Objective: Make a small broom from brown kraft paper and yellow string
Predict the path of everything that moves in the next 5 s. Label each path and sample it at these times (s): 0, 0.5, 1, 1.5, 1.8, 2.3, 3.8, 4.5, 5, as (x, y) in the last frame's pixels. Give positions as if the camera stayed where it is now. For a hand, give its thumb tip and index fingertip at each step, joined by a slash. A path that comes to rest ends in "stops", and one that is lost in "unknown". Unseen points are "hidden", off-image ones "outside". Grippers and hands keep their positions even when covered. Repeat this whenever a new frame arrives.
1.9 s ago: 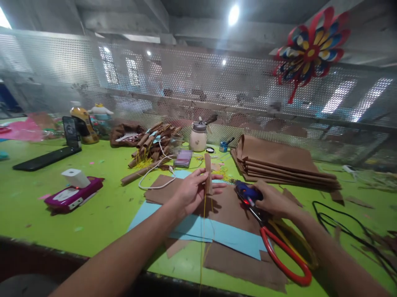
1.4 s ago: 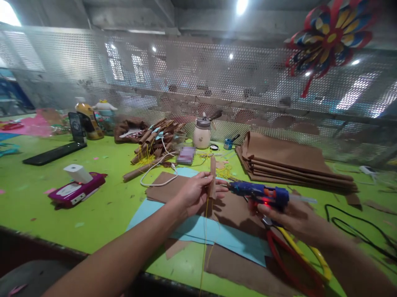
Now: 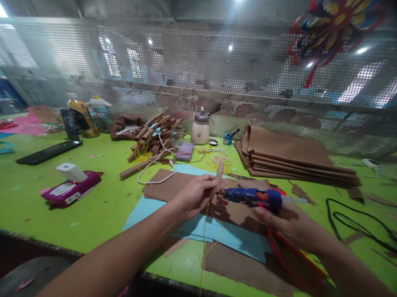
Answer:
blue hot glue gun: (257, 197) (259, 193) (260, 193) (261, 194) (261, 194) (260, 192) (257, 207) (261, 194) (262, 198)
left hand: (220, 183)/(220, 183) (223, 185)/(224, 185) (223, 186)/(225, 186) (224, 187)/(227, 187) (224, 187)/(226, 187) (224, 187)/(226, 187) (222, 189)/(224, 188) (224, 187)/(228, 187) (223, 186)/(224, 186)
right hand: (253, 210)/(244, 205) (256, 202)/(246, 193) (256, 204)/(247, 196) (257, 202)/(246, 189) (257, 204)/(245, 191) (257, 200)/(248, 194) (255, 218)/(250, 219) (258, 202)/(266, 220) (259, 208)/(264, 222)

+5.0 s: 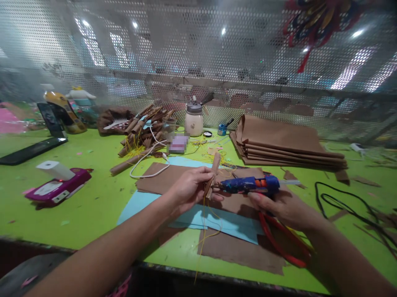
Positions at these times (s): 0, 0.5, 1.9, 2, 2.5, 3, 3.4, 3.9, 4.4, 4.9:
folded brown paper bundle with yellow string: (212, 177) (204, 166) (204, 167) (203, 167) (203, 171) (203, 174) (204, 174) (203, 175) (201, 177) (198, 175)
blue hot glue gun: (253, 186) (262, 171) (253, 189) stops
left hand: (215, 176)/(216, 176) (207, 167)/(206, 166) (208, 166)/(206, 164) (208, 166)/(206, 165) (209, 170)/(208, 170) (209, 169)/(205, 172) (208, 172)/(205, 174) (207, 173)/(205, 175) (206, 171)/(203, 173) (202, 168)/(202, 170)
right hand: (251, 195)/(255, 208) (255, 178)/(256, 174) (208, 187)/(208, 191) (208, 188)/(208, 192) (207, 193)/(207, 197) (211, 195)/(203, 177) (204, 202)/(201, 180) (200, 212)/(200, 184) (208, 204)/(201, 186) (202, 216)/(194, 203)

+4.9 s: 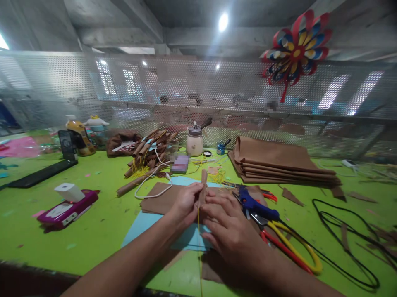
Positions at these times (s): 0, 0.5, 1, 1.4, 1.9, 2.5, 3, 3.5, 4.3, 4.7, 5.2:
folded brown paper bundle with yellow string: (202, 193) (207, 195) (209, 193) (210, 192) (211, 194) (219, 201) (223, 209) (219, 207) (219, 206) (224, 213) (227, 199)
left hand: (206, 187)/(206, 188) (210, 186)/(210, 189) (214, 188)/(213, 191) (216, 188)/(214, 192) (216, 188)/(216, 191) (222, 192)/(230, 200) (226, 193)/(238, 205) (230, 201)/(234, 200) (226, 200)/(233, 199) (231, 201)/(238, 209) (236, 209)/(235, 202)
right hand: (207, 233)/(199, 220) (241, 187)/(243, 199) (230, 200)/(235, 209) (228, 198)/(234, 203) (233, 192)/(236, 194) (236, 183)/(228, 176) (233, 187)/(229, 187) (227, 187)/(224, 191) (230, 193)/(223, 189) (231, 192)/(228, 189) (233, 185)/(232, 189)

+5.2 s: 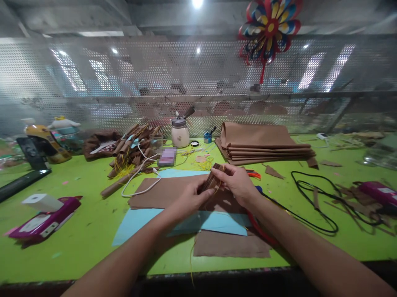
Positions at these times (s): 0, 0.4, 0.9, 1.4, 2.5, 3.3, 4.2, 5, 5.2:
folded brown paper bundle with yellow string: (210, 185) (200, 178) (197, 178) (197, 176) (206, 180) (209, 184) (192, 178) (198, 175) (201, 179)
left hand: (218, 192)/(219, 186) (206, 182)/(209, 181) (206, 181)/(202, 180) (207, 182)/(202, 179) (214, 185)/(213, 187) (218, 188)/(217, 192) (200, 176)/(198, 180) (204, 176)/(208, 181) (209, 181)/(215, 182)
right hand: (214, 171)/(215, 175) (211, 178)/(211, 178) (215, 170)/(218, 174) (224, 162)/(225, 168) (216, 176)/(214, 172) (218, 173)/(219, 170) (257, 144)/(260, 154) (204, 191)/(210, 185) (205, 195)/(210, 187)

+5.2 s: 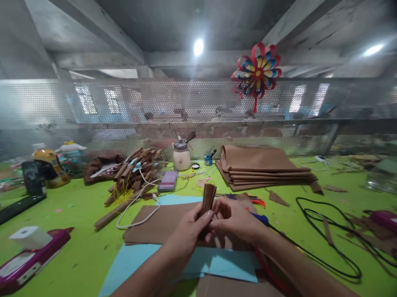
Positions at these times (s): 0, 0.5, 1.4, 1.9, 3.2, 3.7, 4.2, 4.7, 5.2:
folded brown paper bundle with yellow string: (207, 208) (216, 217) (214, 214) (192, 201) (211, 214) (213, 213) (212, 219) (210, 221) (204, 217)
left hand: (215, 212)/(221, 212) (224, 229)/(227, 223) (223, 225)/(222, 220) (203, 202)/(198, 206) (216, 212)/(222, 221) (221, 217)/(221, 223) (218, 215)/(222, 223) (219, 218)/(221, 216) (213, 213)/(211, 213)
right hand: (210, 227)/(216, 217) (215, 245)/(208, 233) (217, 232)/(216, 226) (217, 207)/(217, 212) (217, 207)/(217, 210) (223, 202)/(222, 209) (223, 202)/(222, 209) (220, 202)/(221, 207) (219, 206)/(221, 209)

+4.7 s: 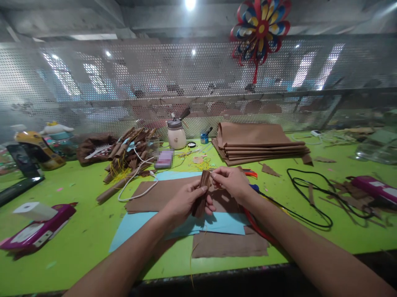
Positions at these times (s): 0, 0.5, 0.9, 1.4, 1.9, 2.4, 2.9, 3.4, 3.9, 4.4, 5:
folded brown paper bundle with yellow string: (202, 191) (196, 188) (197, 188) (190, 185) (192, 185) (189, 183) (190, 185) (188, 184) (186, 185) (147, 167) (188, 189)
blue hot glue gun: (253, 188) (253, 188) (253, 188) (253, 188) (253, 188) (242, 185) (235, 183) (238, 177) (248, 184) (247, 191) (247, 191)
left hand: (210, 188)/(212, 187) (205, 185)/(204, 185) (207, 184)/(207, 185) (196, 180)/(196, 178) (198, 181)/(198, 179) (195, 178)/(195, 175) (195, 179)/(194, 179) (194, 180)/(193, 180) (192, 179)/(190, 177) (149, 159)/(148, 160) (190, 179)/(188, 179)
right hand: (212, 175)/(213, 179) (210, 178)/(213, 181) (201, 184)/(207, 188) (201, 215)/(198, 201) (243, 160)/(247, 172) (219, 186)/(221, 193) (245, 189)/(236, 182) (249, 184)/(240, 176) (254, 189)/(247, 179) (222, 172)/(227, 177) (219, 166)/(221, 168)

